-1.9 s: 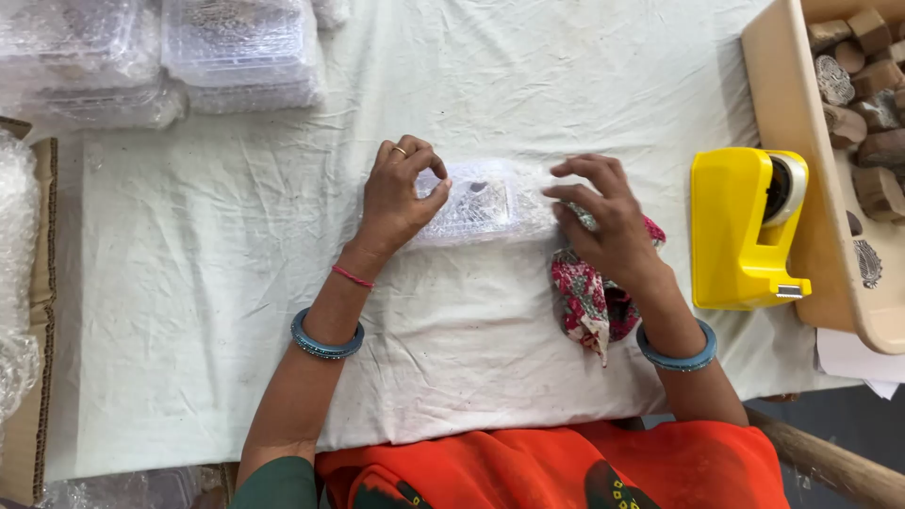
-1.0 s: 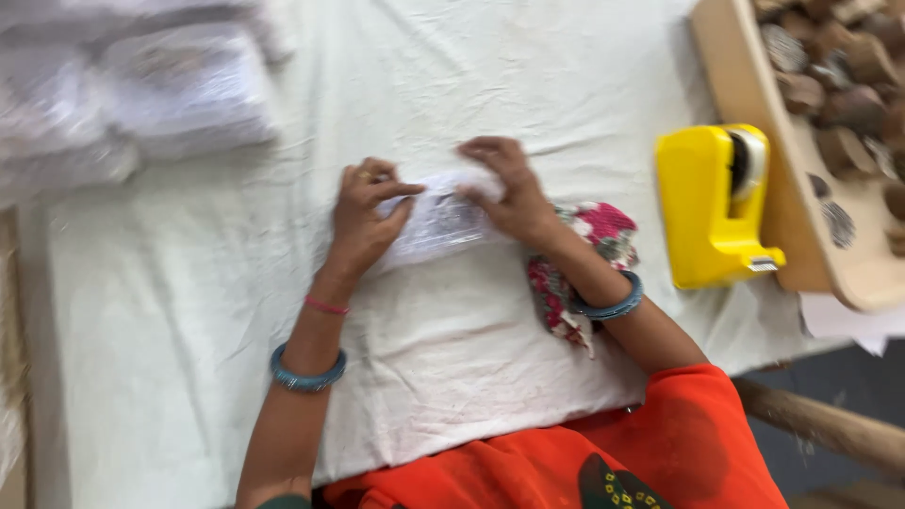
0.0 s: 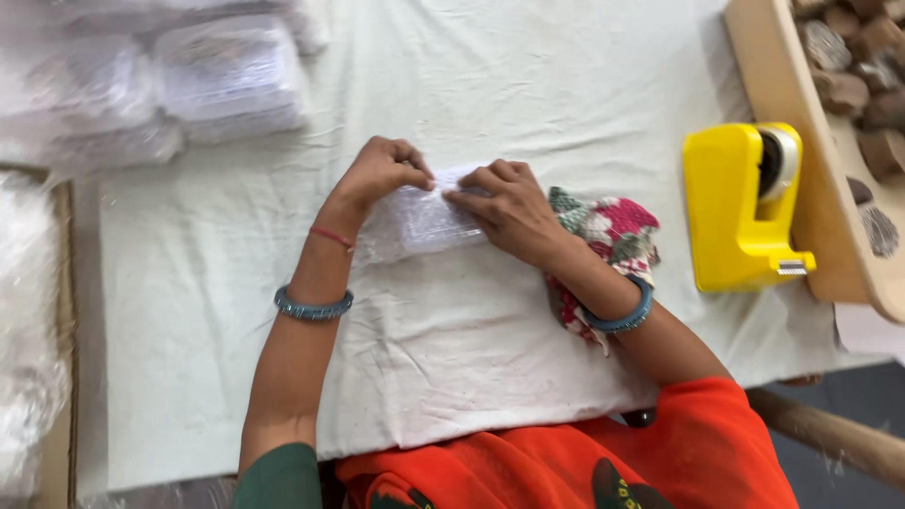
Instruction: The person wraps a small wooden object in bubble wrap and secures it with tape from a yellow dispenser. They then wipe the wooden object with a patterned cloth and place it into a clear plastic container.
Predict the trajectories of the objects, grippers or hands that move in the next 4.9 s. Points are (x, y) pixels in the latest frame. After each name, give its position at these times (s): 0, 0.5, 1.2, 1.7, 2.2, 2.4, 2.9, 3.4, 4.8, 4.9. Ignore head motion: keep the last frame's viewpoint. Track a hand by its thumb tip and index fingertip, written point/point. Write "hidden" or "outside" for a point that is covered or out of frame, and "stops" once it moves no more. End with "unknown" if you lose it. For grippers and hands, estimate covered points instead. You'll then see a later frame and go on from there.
bubble-wrapped clear plastic box: (431, 215) (436, 213) (462, 213) (460, 228) (462, 227) (460, 226) (458, 228) (448, 218) (441, 224) (438, 223)
strip of clear tape: hidden hidden hidden hidden (824, 218) (835, 234) (826, 290) hidden hidden hidden
left hand: (427, 181)/(425, 174) (421, 220)/(424, 201) (436, 222)/(430, 195) (435, 226)/(436, 209) (438, 222)/(437, 206) (435, 223)/(435, 206) (436, 222)/(436, 207) (427, 211)/(425, 200) stops
right hand: (465, 215)/(443, 197) (462, 214)/(441, 197) (566, 201)/(563, 172) (855, 258)/(851, 249) (837, 249)/(834, 254) (861, 271)/(851, 278) (825, 299)/(824, 302) (530, 258)/(534, 248) (477, 219)/(443, 201) (475, 228)/(435, 212)

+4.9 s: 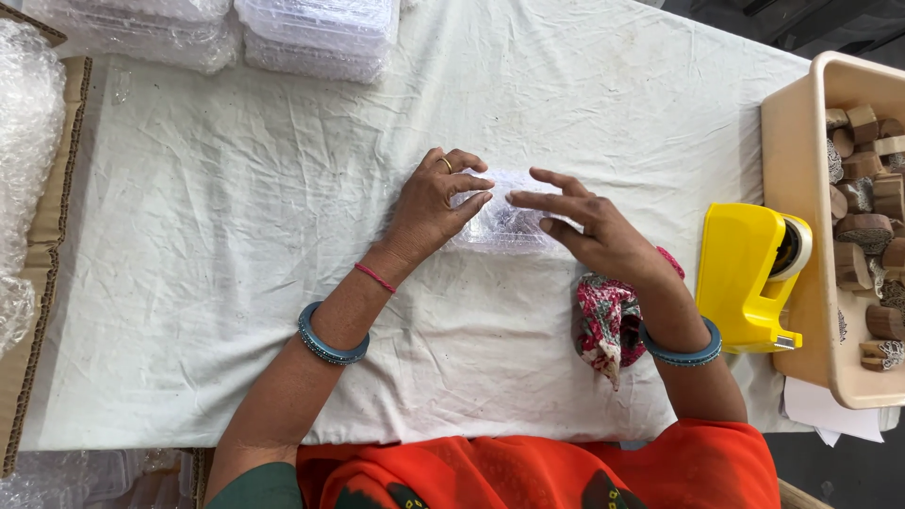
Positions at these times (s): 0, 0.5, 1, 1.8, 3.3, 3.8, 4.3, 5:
left hand: (488, 198)/(490, 189) (488, 198)/(490, 188) (489, 196)/(491, 186) (495, 196)/(487, 186) (485, 200)/(481, 200) (486, 196)/(480, 188) (491, 195)/(489, 177) (536, 232)/(531, 171)
right hand: (541, 227)/(512, 200) (532, 232)/(499, 209) (528, 232)/(505, 202) (530, 225)/(505, 199) (578, 145)/(565, 138) (502, 187)/(517, 121) (564, 167)/(582, 126) (544, 202)/(549, 176)

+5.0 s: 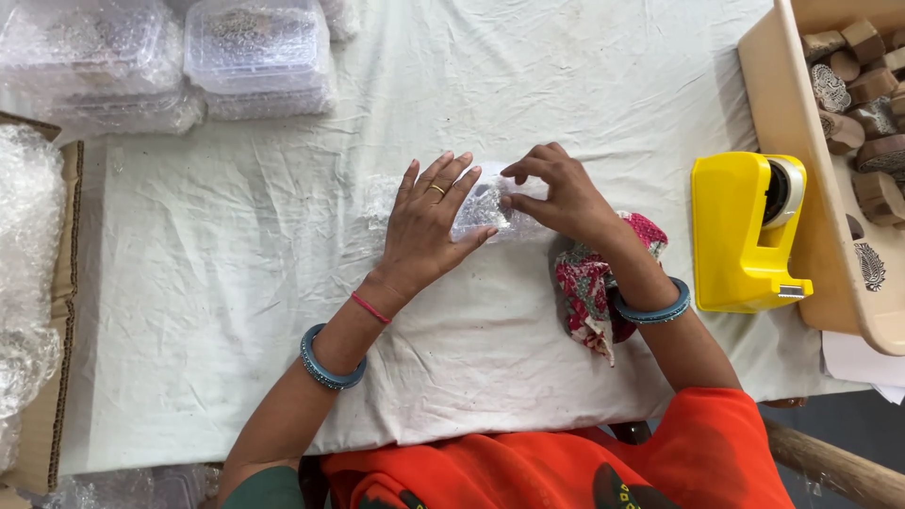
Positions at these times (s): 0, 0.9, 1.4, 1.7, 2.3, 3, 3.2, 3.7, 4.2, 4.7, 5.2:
left hand: (496, 231)/(478, 173) (502, 212)/(500, 193) (505, 206)/(496, 194) (503, 206)/(504, 181) (504, 202)/(506, 189) (503, 203)/(502, 191) (503, 203)/(502, 190) (503, 205)/(502, 193) (501, 206)/(500, 194) (501, 205)/(500, 194) (501, 207)/(505, 173)
right hand: (502, 200)/(504, 174) (511, 201)/(514, 192) (490, 198)/(499, 170) (502, 190)/(504, 170) (521, 205)/(528, 181) (584, 184)/(581, 172) (532, 201)/(535, 187) (580, 168)/(577, 172) (585, 161)/(582, 151) (554, 169)/(556, 143) (510, 195)/(514, 184)

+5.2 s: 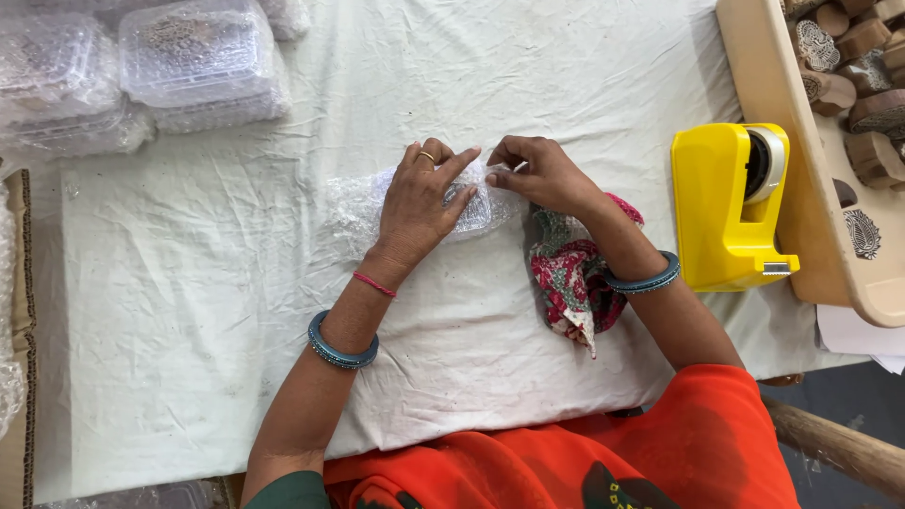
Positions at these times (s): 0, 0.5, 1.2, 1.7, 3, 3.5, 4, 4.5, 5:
left hand: (477, 193)/(477, 157) (475, 191)/(479, 168) (474, 192)/(478, 167) (473, 191)/(478, 148) (480, 201)/(472, 181) (479, 201)/(475, 183) (473, 203)/(466, 180) (470, 201)/(469, 184) (472, 206)/(470, 187)
right hand: (487, 179)/(492, 167) (504, 220)/(494, 150) (489, 182)/(509, 149) (494, 192)/(493, 181) (480, 198)/(495, 197) (503, 216)/(497, 206) (499, 208)/(476, 187) (502, 217)/(475, 193) (489, 197)/(479, 178)

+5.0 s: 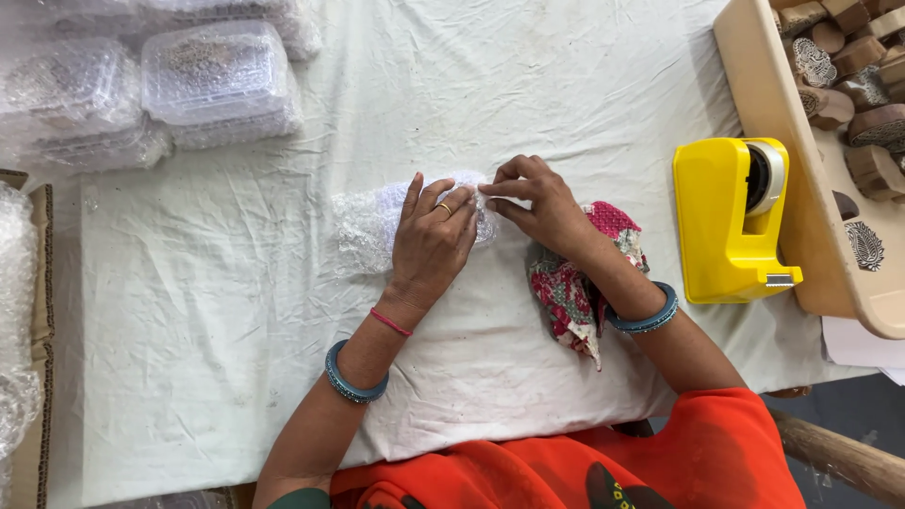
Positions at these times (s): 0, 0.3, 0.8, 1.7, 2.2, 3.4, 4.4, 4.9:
strip of clear tape: hidden hidden hidden hidden hidden (792, 284) (601, 246) (489, 185)
left hand: (475, 216)/(472, 198) (476, 222)/(477, 197) (485, 251)/(482, 206) (492, 247)/(489, 201) (501, 252)/(480, 197) (487, 245)/(474, 196) (484, 242)/(474, 197) (490, 238)/(478, 194)
right hand: (490, 208)/(481, 189) (483, 204)/(482, 193) (476, 187)/(472, 177) (752, 197)/(751, 191) (813, 255)/(820, 245) (805, 297)/(800, 302) (616, 240)/(614, 241) (491, 180)/(497, 187)

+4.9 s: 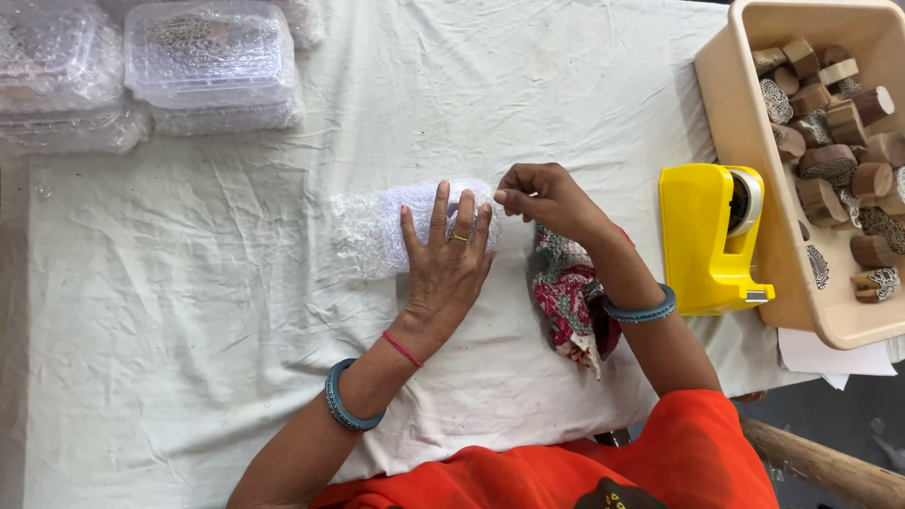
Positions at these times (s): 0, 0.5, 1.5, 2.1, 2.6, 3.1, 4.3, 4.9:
strip of clear tape: hidden hidden hidden hidden hidden (783, 252) (559, 242) (483, 218)
left hand: (492, 250)/(484, 206) (488, 250)/(483, 206) (492, 247)/(482, 211) (496, 251)/(491, 200) (494, 256)/(483, 224) stops
right hand: (498, 193)/(501, 200) (478, 192)/(488, 196) (522, 205)/(511, 183) (729, 250)/(732, 231) (774, 276)/(766, 272) (806, 287)/(800, 291) (566, 234)/(563, 243) (489, 218)/(489, 211)

